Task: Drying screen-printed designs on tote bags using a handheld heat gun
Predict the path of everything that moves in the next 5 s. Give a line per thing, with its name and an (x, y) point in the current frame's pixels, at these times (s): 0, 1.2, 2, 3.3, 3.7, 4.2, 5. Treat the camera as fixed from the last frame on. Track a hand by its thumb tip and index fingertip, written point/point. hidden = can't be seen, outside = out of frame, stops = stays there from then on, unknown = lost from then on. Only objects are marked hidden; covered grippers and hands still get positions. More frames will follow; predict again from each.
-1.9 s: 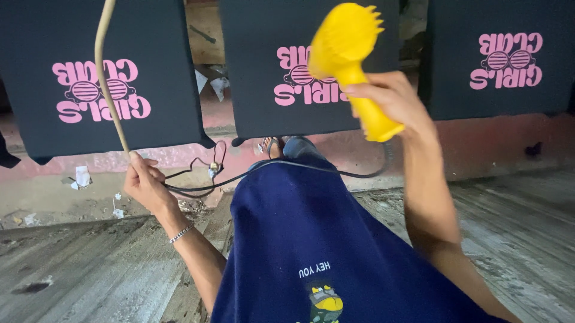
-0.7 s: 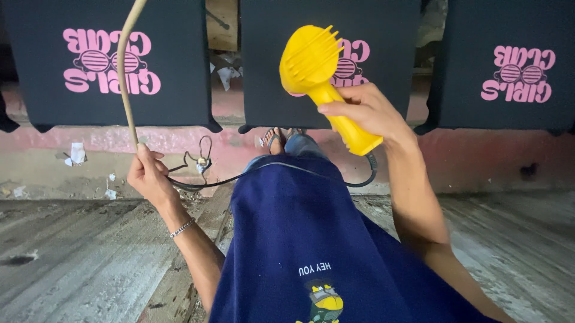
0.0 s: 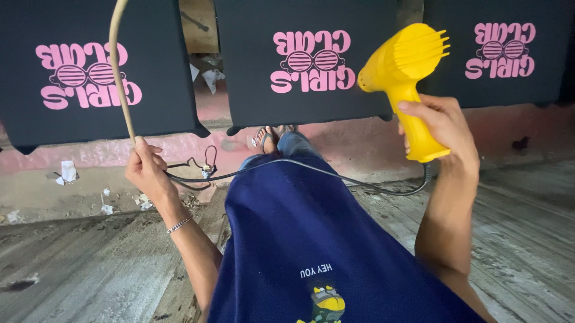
yellow heat gun: (402, 79) (225, 73) outside outside (11, 53) outside outside
beige power cable: (116, 70) outside outside outside outside outside outside
left hand: (137, 140)/(160, 152) outside/(36, 165) outside outside outside outside outside
right hand: (399, 104)/(393, 108) (237, 106)/(237, 106) outside outside/(20, 77) (2, 76)/(44, 90) outside outside

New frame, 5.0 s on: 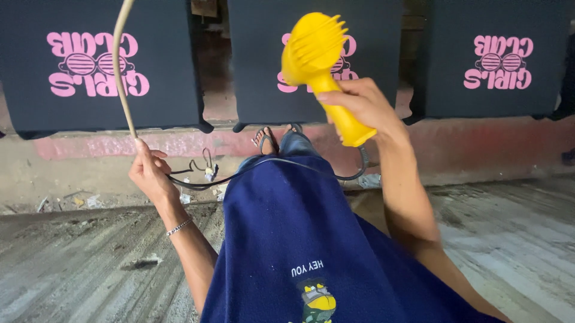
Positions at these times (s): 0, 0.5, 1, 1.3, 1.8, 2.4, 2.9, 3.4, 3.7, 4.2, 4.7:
yellow heat gun: (321, 70) (385, 67) (367, 80) (309, 84) (408, 85) (286, 57) (78, 34) (41, 47) (16, 45) outside outside
beige power cable: (118, 70) (121, 65) (129, 60) (120, 77) (126, 59) (35, 60) outside outside outside outside outside
left hand: (135, 142)/(165, 157) (144, 138)/(170, 152) (144, 132)/(170, 149) (138, 148)/(166, 161) (146, 133)/(171, 148) (58, 135)/(94, 148) outside outside outside outside outside
right hand: (319, 95)/(320, 102) (377, 90)/(377, 99) (362, 103)/(359, 113) (311, 112)/(311, 114) (401, 105)/(395, 116) (283, 90)/(288, 94) (85, 71)/(102, 79) (44, 76)/(68, 87) (17, 76)/(46, 87) outside outside/(9, 115)

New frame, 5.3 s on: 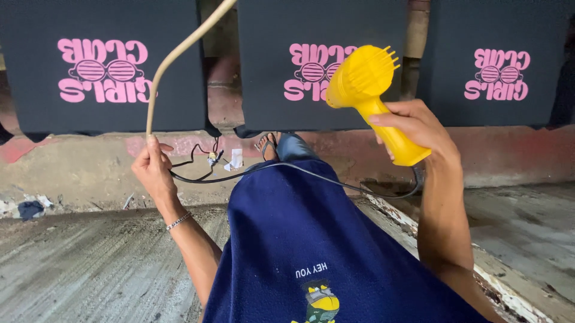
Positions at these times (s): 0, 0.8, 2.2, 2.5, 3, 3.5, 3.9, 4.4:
yellow heat gun: (368, 92) (379, 63) (46, 32) (81, 51) outside (53, 86) outside (43, 88)
beige power cable: (171, 57) (138, 46) outside outside outside outside outside outside
left hand: (151, 137)/(171, 149) (113, 128)/(135, 142) outside outside outside outside outside outside
right hand: (369, 115)/(365, 122) (379, 94)/(372, 103) (33, 62)/(72, 69) (65, 77)/(103, 86) outside/(24, 100) (43, 118)/(72, 118) outside/(18, 122) (36, 118)/(62, 121)

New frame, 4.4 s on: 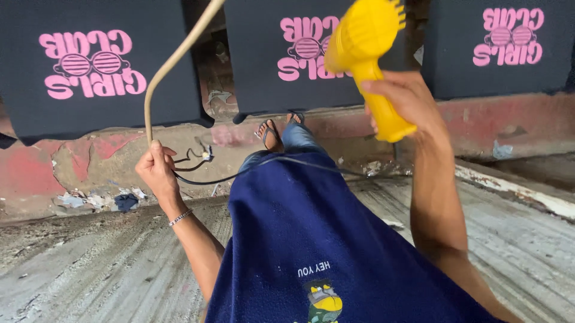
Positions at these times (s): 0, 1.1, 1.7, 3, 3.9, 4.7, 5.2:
yellow heat gun: (366, 56) (298, 30) outside (22, 63) outside (63, 81) outside
beige power cable: (171, 63) (83, 52) outside outside outside outside (68, 67)
left hand: (156, 141)/(176, 154) (73, 138)/(109, 151) outside outside outside outside outside
right hand: (362, 84)/(358, 89) (297, 70)/(300, 76) outside (31, 98)/(43, 104) (1, 115)/(28, 118) (68, 114)/(79, 125) outside

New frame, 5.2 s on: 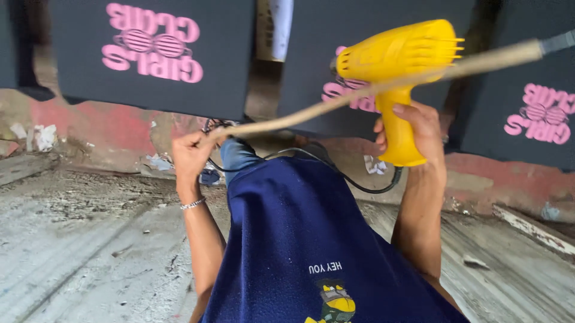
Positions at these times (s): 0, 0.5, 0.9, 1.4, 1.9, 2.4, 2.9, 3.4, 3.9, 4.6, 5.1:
yellow heat gun: (397, 74) (118, 14) (56, 3) (82, 14) (124, 24) (83, 39) (159, 64) (53, 61) (164, 71) outside outside
beige power cable: (377, 88) (217, 150) (189, 137) (157, 104) (66, 50) (116, 58) (136, 62) (142, 62) (138, 88) outside outside
left hand: (220, 135)/(213, 149) (72, 140)/(62, 150) outside outside outside outside outside outside outside outside outside
right hand: (394, 109)/(387, 114) (127, 50)/(135, 55) (53, 26)/(77, 39) (89, 47)/(103, 62) (113, 36)/(135, 50) (80, 67)/(96, 80) (154, 95)/(165, 106) (56, 97)/(70, 97) (157, 102)/(168, 111) outside outside

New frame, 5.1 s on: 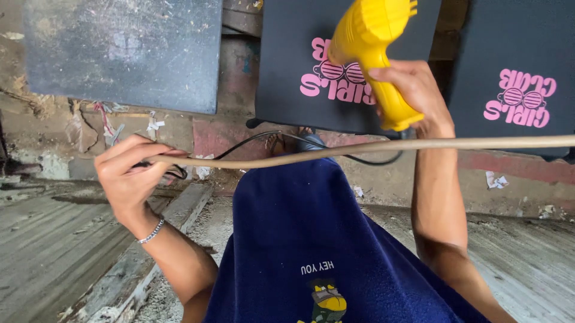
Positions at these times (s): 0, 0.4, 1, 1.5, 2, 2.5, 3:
yellow heat gun: (373, 49) (386, 57) (415, 65) (374, 68) (411, 86) (336, 78) (386, 95)
beige power cable: (368, 147) (367, 106) (372, 97) (372, 101) (371, 93) (359, 111) (371, 99)
left hand: (166, 146)/(172, 148) (187, 124)/(174, 127) (183, 116)/(170, 116) (192, 114)/(177, 121) (198, 116)/(186, 118) (186, 124)/(174, 131) (196, 122)/(185, 122)
right hand: (369, 73)/(368, 85) (379, 80)/(380, 91) (411, 83)/(405, 91) (365, 89)/(362, 96) (401, 112)/(397, 120) (330, 108)/(337, 118) (379, 125)/(376, 129)

